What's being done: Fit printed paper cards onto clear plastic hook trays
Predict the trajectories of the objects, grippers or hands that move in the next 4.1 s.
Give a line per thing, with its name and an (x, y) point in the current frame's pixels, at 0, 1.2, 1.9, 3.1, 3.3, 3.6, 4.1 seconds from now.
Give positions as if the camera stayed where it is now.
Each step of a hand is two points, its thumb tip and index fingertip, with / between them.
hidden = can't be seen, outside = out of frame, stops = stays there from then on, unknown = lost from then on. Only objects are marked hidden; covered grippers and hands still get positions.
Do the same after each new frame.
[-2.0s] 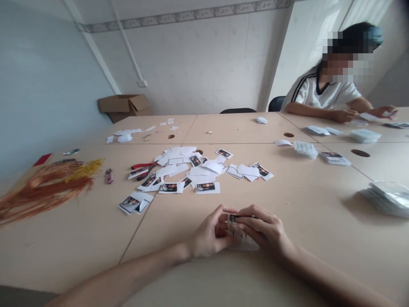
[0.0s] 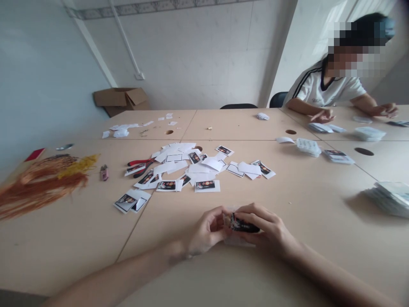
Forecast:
left hand: (238, 234)/(234, 225) (238, 237)/(239, 211) (237, 242)/(240, 211) (233, 229)/(241, 213) (235, 231)/(241, 213) (234, 230)/(241, 213) (233, 226)/(242, 213)

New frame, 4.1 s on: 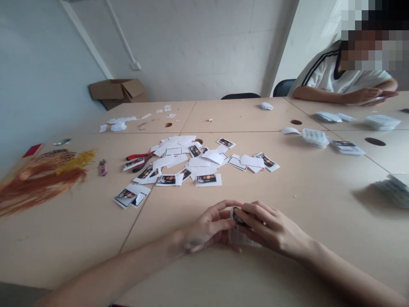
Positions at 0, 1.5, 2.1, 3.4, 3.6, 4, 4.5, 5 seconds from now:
left hand: (235, 222)/(244, 208) (236, 221)/(243, 207) (236, 221)/(243, 207) (237, 221)/(243, 207) (236, 218)/(243, 209) (234, 214)/(242, 209) stops

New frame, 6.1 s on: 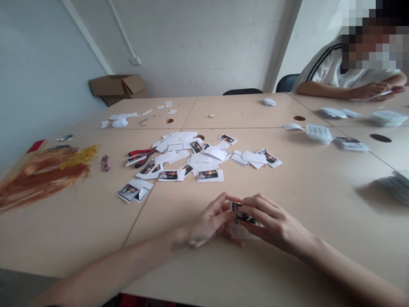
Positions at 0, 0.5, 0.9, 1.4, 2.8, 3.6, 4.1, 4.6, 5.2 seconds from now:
clear plastic hook tray: (242, 231) (241, 231) (241, 232) (237, 237) (238, 243) stops
black printed paper card: (243, 214) (243, 214) (244, 215) (240, 220) (240, 225) stops
left hand: (238, 210)/(242, 204) (238, 212)/(243, 204) (239, 215)/(243, 204) (232, 208)/(238, 209) (232, 211)/(236, 215) stops
right hand: (247, 222)/(238, 218) (246, 222)/(238, 216) (245, 223)/(237, 215) (239, 229)/(235, 220) (255, 239)/(252, 236) (260, 239)/(253, 234) (260, 239)/(252, 235) (262, 242)/(253, 237) (266, 247)/(254, 241)

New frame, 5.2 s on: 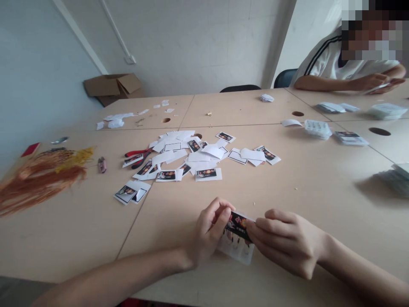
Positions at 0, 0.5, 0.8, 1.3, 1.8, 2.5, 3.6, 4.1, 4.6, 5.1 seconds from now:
clear plastic hook tray: (237, 246) (237, 247) (236, 249) (237, 254) (237, 256) (235, 253) (240, 240) (240, 242) (241, 245) (243, 248)
black printed paper card: (239, 226) (240, 228) (239, 229) (241, 236) (241, 236) (239, 232) (239, 223) (240, 227) (240, 230) (240, 231)
left hand: (232, 210)/(234, 216) (232, 210)/(233, 218) (233, 211)/(231, 218) (235, 216)/(232, 223) (235, 216)/(232, 224) (233, 212)/(230, 221) (235, 211)/(227, 216) (237, 213)/(228, 218) stops
right hand: (265, 247)/(254, 240) (263, 251)/(253, 244) (267, 258)/(251, 247) (262, 260)/(256, 258) (266, 264)/(255, 255) (268, 259)/(254, 250) (260, 242)/(254, 240) (260, 251)/(253, 247) (256, 251)/(255, 249) (254, 251)/(255, 250)

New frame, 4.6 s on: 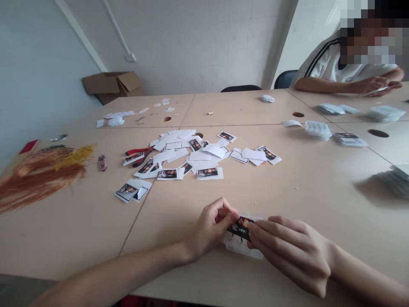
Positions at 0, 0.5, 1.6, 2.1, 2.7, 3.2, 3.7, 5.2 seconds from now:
clear plastic hook tray: (243, 243) (245, 246) (238, 238) (238, 238) (238, 237) (238, 236) (241, 230) (247, 213)
black printed paper card: (242, 228) (243, 229) (238, 220) (239, 219) (239, 218) (238, 218) (239, 212) (234, 204)
left hand: (240, 214)/(233, 219) (241, 214)/(234, 220) (230, 203)/(224, 214) (231, 203)/(224, 214) (230, 203)/(223, 214) (230, 203)/(222, 214) (233, 204)/(223, 209) (235, 211)/(227, 190)
right hand: (259, 249)/(257, 247) (257, 248)/(257, 248) (262, 241)/(254, 236) (262, 240)/(256, 236) (262, 235)/(255, 232) (262, 234)/(252, 231) (261, 223)/(253, 221) (253, 199)/(247, 185)

